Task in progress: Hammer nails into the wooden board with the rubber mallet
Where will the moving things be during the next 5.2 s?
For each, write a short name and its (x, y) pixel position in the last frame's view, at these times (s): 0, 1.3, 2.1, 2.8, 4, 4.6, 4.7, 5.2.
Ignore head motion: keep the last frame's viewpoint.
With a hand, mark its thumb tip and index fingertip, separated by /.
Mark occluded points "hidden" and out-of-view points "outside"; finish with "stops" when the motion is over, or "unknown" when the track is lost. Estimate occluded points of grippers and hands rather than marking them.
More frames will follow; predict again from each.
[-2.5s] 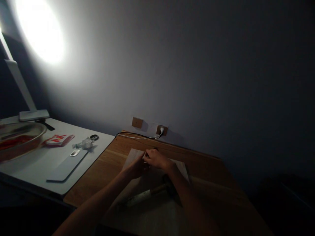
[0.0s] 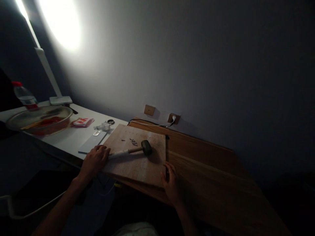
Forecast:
rubber mallet: (131, 151) (169, 173) (161, 148) (138, 146) (137, 146) (142, 146) (145, 147) (146, 147)
wooden board: (136, 152) (172, 173) (169, 171) stops
left hand: (109, 151)/(108, 150) (153, 180)/(154, 173) (155, 161)/(155, 164) (132, 155)/(130, 155) (133, 158)/(129, 162) (135, 157)/(133, 159) (138, 157)/(136, 159) (140, 157)/(138, 158)
right hand: (163, 172)/(163, 165) (207, 191)/(206, 185) (190, 174)/(189, 168) (166, 157)/(163, 158) (160, 145)/(157, 145) (159, 145)/(156, 138) stops

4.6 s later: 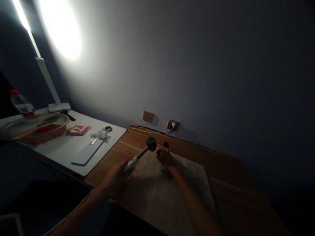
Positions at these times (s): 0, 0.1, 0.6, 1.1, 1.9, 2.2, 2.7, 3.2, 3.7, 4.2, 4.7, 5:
rubber mallet: (139, 156) (142, 157) (145, 156) (145, 156) (144, 157) (146, 156) (146, 157) (147, 158) (147, 159) (151, 157) stops
left hand: (131, 169)/(129, 171) (134, 169)/(132, 171) (137, 168)/(134, 169) (136, 169)/(135, 169) (138, 172)/(135, 175) (142, 172)/(140, 175) (142, 173)/(140, 175) (142, 175)/(140, 177) (142, 175)/(140, 176) (143, 171)/(142, 171) stops
right hand: (158, 154)/(155, 146) (158, 155)/(156, 146) (157, 156)/(156, 147) (157, 157)/(155, 144) (163, 162)/(161, 158) (162, 171)/(161, 168) (162, 151)/(161, 150) (162, 156)/(159, 153) (162, 156)/(159, 151) (159, 156)/(163, 146) (159, 158)/(163, 145) (166, 162)/(165, 155)

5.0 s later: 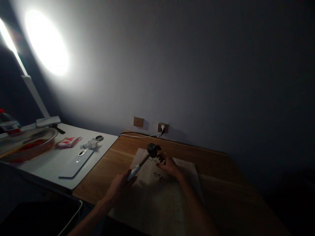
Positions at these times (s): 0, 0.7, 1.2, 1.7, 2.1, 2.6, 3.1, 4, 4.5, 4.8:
rubber mallet: (142, 163) (142, 161) (142, 162) (142, 162) (145, 163) (146, 165) (144, 163) (144, 162) (145, 163) (150, 162)
left hand: (134, 178)/(134, 178) (136, 176)/(135, 176) (136, 176)/(136, 177) (136, 177)/(136, 176) (137, 178)/(136, 178) (137, 179)/(136, 179) (139, 177)/(138, 177) (138, 177)/(138, 176) (138, 177)/(138, 177) (141, 175)/(141, 174)
right hand: (157, 165)/(156, 158) (159, 161)/(158, 160) (158, 162)/(155, 157) (156, 161)/(155, 154) (154, 160)/(156, 153) (153, 165)/(157, 150) (154, 174)/(154, 173) (161, 161)/(159, 161) stops

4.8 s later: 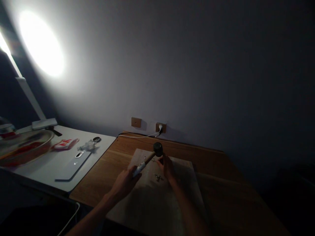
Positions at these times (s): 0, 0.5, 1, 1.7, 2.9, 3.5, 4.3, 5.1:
rubber mallet: (147, 162) (148, 165) (147, 165) (145, 162) (146, 164) (146, 163) (153, 167) (147, 162)
left hand: (139, 175)/(139, 174) (139, 176)/(138, 176) (139, 178)/(139, 178) (139, 176)/(138, 176) (139, 178)/(139, 177) (139, 178)/(139, 177) (145, 179)/(143, 179) (142, 177)/(142, 177)
right hand: (157, 160)/(158, 158) (157, 161)/(167, 147) (160, 169)/(162, 162) (167, 160)/(166, 157) (164, 163)/(161, 157) (165, 164)/(161, 156) unknown

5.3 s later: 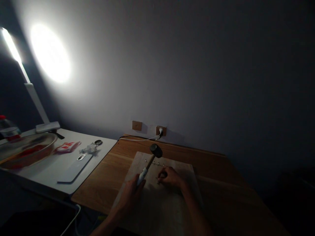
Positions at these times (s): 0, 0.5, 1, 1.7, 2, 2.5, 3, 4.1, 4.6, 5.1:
rubber mallet: (148, 166) (149, 166) (150, 166) (150, 166) (152, 169) (159, 171) (154, 168) (142, 162) stops
small metal nail: (158, 179) (164, 166) (170, 162) (169, 166) (169, 167) (167, 166) stops
small metal nail: hidden hidden hidden hidden hidden hidden hidden (150, 174) (176, 162) (171, 165)
left hand: (144, 181)/(144, 180) (144, 182)/(144, 180) (144, 182)/(144, 180) (144, 182)/(144, 181) (146, 183)/(145, 184) (151, 184)/(149, 183) (146, 182)/(146, 182) (139, 175)/(138, 176) stops
right hand: (159, 181)/(158, 178) (164, 166)/(164, 167) (171, 166)/(168, 162) (169, 167)/(167, 161) (168, 166)/(168, 158) (168, 168)/(170, 157) (170, 166)/(173, 159) (150, 171)/(149, 172) (176, 160)/(175, 161) (171, 165)/(169, 164)

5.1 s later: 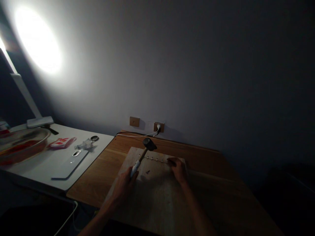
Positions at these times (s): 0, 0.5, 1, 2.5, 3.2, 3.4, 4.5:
rubber mallet: (141, 158) (142, 158) (142, 158) (149, 161) stops
small metal nail: hidden hidden hidden (148, 172) (177, 159) (177, 162) (174, 164)
left hand: (137, 172)/(137, 171) (137, 172)/(137, 172) (137, 172)/(137, 172) (144, 174)/(143, 175) stops
right hand: (168, 161)/(166, 160) (168, 162)/(166, 161) (169, 164)/(166, 159) (162, 162)/(163, 157) (176, 161)/(174, 159) (178, 163)/(175, 161) (176, 165)/(172, 161)

